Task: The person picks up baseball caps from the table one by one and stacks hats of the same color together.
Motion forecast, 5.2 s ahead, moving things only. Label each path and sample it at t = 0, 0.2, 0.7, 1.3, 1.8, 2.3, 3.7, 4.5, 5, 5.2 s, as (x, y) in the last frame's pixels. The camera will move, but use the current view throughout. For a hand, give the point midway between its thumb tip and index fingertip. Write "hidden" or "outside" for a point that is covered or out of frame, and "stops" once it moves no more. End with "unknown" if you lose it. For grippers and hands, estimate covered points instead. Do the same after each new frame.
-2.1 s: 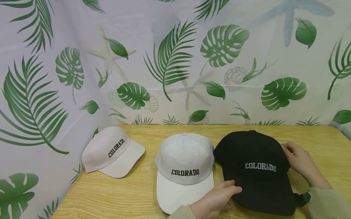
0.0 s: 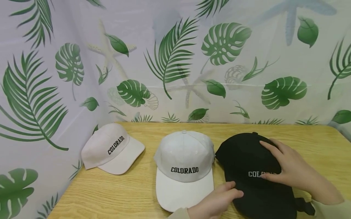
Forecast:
left hand: (240, 181) (240, 160) (241, 125) (233, 130) (241, 130) (243, 134) (253, 154) (234, 151) (237, 154) (237, 154)
right hand: (258, 154) (259, 165) (257, 169) (258, 165) (264, 157) (265, 159) (263, 161) (289, 155) (282, 156) (281, 156)

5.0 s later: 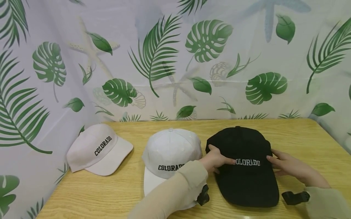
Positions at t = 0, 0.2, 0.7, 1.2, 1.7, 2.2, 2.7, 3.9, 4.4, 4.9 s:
black COLORADO baseball cap: (245, 165) (244, 165) (243, 165) (242, 165) (242, 162) (242, 156) stops
white COLORADO baseball cap: (170, 164) (170, 164) (170, 164) (173, 168) (171, 164) (166, 157) (156, 159) stops
left hand: (223, 149) (223, 149) (223, 144) (186, 149) (180, 148) (176, 141) (158, 142) (133, 153) (128, 153) (120, 140)
right hand: (265, 149) (265, 149) (260, 145) (237, 158) (239, 152) (241, 148) (240, 149) (230, 152) stops

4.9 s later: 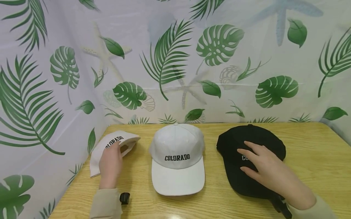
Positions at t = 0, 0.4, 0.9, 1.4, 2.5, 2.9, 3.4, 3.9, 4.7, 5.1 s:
pinkish-white COLORADO baseball cap: (112, 149) (121, 134) (141, 123) (171, 131) (177, 153) (177, 157) (176, 158) (177, 156) (178, 159) (178, 160)
left hand: (130, 142) (127, 136) (141, 137) (167, 147) (174, 170) (174, 177) (174, 178) (158, 151) (167, 159) (164, 158)
right hand: (239, 156) (232, 155) (214, 149) (202, 153) (197, 170) (198, 177) (198, 176) (205, 149) (201, 153) (203, 155)

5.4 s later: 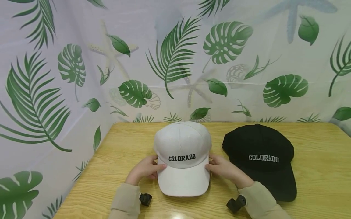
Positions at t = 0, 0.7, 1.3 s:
left hand: (171, 157) (176, 164) unknown
right hand: (207, 155) (233, 149) unknown

